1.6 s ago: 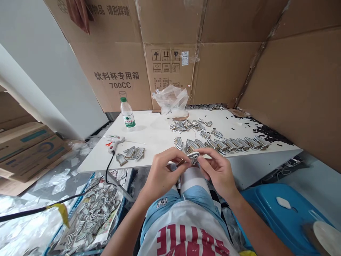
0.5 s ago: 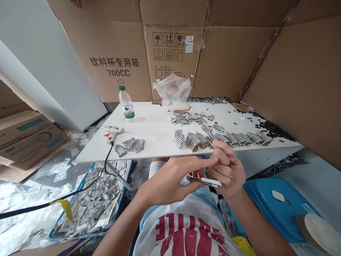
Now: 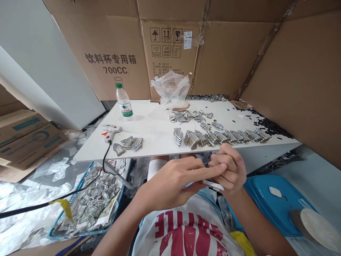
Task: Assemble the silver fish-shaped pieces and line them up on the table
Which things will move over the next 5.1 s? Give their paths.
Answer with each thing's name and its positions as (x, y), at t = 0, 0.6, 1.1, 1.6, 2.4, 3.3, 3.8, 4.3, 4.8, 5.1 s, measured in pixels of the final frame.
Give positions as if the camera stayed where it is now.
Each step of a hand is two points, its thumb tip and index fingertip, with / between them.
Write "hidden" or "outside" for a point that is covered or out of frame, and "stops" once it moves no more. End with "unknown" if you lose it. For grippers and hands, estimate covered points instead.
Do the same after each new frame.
silver fish-shaped piece: (210, 184) (211, 182) (211, 180) (209, 179) (201, 172) stops
left hand: (206, 183)/(227, 170) (205, 181)/(225, 165) (205, 179)/(224, 165) (203, 179)/(218, 166) (198, 174)/(212, 154) (196, 172)/(213, 157) (196, 172)/(212, 158) (196, 172)/(213, 160) stops
right hand: (226, 152)/(231, 165) (224, 150)/(230, 163) (230, 152)/(235, 161) (235, 155)/(237, 160) (262, 185)/(249, 171) (245, 183)/(244, 163) (228, 178)/(239, 164) (227, 173)/(238, 164) (256, 201)/(233, 180) (257, 200)/(233, 182)

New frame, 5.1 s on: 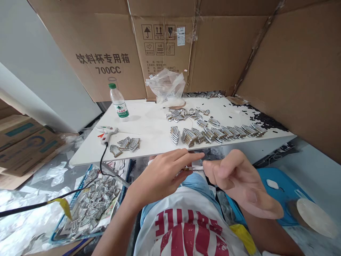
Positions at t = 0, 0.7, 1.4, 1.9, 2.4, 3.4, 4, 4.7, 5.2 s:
silver fish-shaped piece: (194, 169) (193, 168) (187, 153) (179, 155) (185, 140) hidden hidden hidden hidden
silver fish-shaped piece: hidden hidden hidden hidden hidden hidden (174, 116) (193, 109) (211, 126)
left hand: (190, 170)/(205, 158) (189, 170)/(205, 159) (182, 157)/(187, 145) (184, 156)/(181, 145) (172, 147)/(169, 139) (165, 151)/(164, 140) (168, 152)/(164, 143) (160, 144)/(161, 141) (164, 155)/(164, 149)
right hand: (248, 196)/(224, 180) (248, 188)/(221, 173) (211, 158)/(204, 150) (187, 168)/(181, 165) (191, 148)/(193, 145) (182, 122)/(182, 120) (176, 122)/(177, 118) (198, 112)/(198, 112) (220, 127)/(220, 129)

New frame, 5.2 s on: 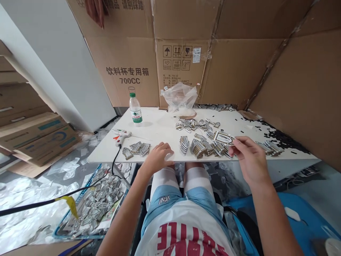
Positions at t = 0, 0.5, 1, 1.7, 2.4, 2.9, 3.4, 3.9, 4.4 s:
silver fish-shaped piece: (223, 139) (204, 153) (202, 152) (191, 153) (191, 153) (190, 155) (193, 156) (192, 155) (203, 138)
left hand: (173, 162)/(174, 155) (173, 160)/(176, 163) (173, 154)/(175, 157) (183, 150)/(182, 148) (182, 151)/(188, 153) (183, 152)/(188, 154) (191, 154)/(193, 154) (187, 157)/(191, 159) (180, 151)/(183, 144)
right hand: (233, 140)/(232, 142) (214, 150)/(212, 152) (211, 151)/(208, 150) (201, 161)/(196, 157) (200, 163)/(191, 159) (198, 164)/(189, 160) (198, 162)/(192, 157) (195, 163)/(193, 158) (208, 144)/(209, 141)

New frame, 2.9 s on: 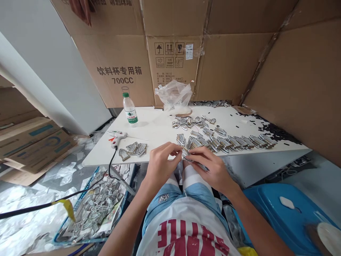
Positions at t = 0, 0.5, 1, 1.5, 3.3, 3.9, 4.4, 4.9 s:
silver fish-shaped piece: (185, 154) (189, 154) (188, 154) (198, 136) hidden hidden hidden hidden
silver fish-shaped piece: hidden hidden hidden hidden hidden (194, 123) (186, 153) (185, 154)
left hand: (179, 151)/(184, 153) (186, 152)/(189, 152) (183, 156)/(186, 157) (175, 150)/(178, 143) (170, 158)/(171, 159) (168, 152)/(170, 153) (180, 153)/(183, 151) (178, 152)/(183, 151)
right hand: (194, 162)/(185, 158) (194, 159)/(188, 155) (191, 161)/(188, 156) (203, 142)/(204, 138) unknown

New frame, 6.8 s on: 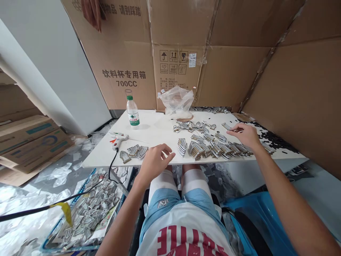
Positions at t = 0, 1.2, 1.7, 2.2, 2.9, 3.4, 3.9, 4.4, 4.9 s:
silver fish-shaped piece: (228, 127) (221, 135) hidden hidden hidden hidden hidden hidden hidden
silver fish-shaped piece: hidden hidden (204, 128) (205, 127) (215, 134) (200, 147) (188, 156) (186, 155) (183, 156)
left hand: (175, 154)/(173, 155) (172, 162)/(173, 156) (171, 164)/(173, 158) (171, 164)/(172, 163) (176, 164)/(177, 164) (178, 152)/(179, 149) (188, 154)/(182, 157) (185, 155)/(181, 155) (187, 158)/(180, 150)
right hand: (226, 132)/(230, 133) (219, 132)/(222, 132) (205, 130)/(207, 128) (207, 127)/(209, 127) (219, 140)/(220, 137) (204, 155)/(204, 152) (193, 166)/(190, 164) (191, 167)/(188, 165) (188, 168)/(186, 164)

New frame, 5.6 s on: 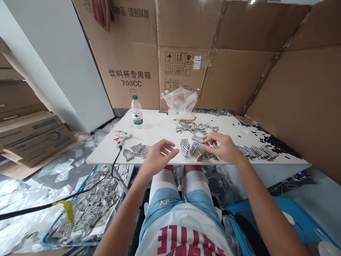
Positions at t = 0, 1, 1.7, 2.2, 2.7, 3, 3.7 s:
silver fish-shaped piece: hidden hidden (194, 125) (213, 129) (201, 152) (195, 157) (196, 157)
left hand: (179, 150)/(175, 148) (171, 162)/(174, 158) (169, 162)/(172, 163) (167, 151)/(172, 151) (189, 154)/(185, 155) (193, 155)/(188, 156) (194, 158)/(192, 158)
right hand: (202, 146)/(205, 146) (198, 132)/(199, 133) (193, 125)/(195, 124) (217, 134)/(219, 137) (209, 152)/(209, 153) (201, 156)/(198, 152) (201, 158)/(198, 154)

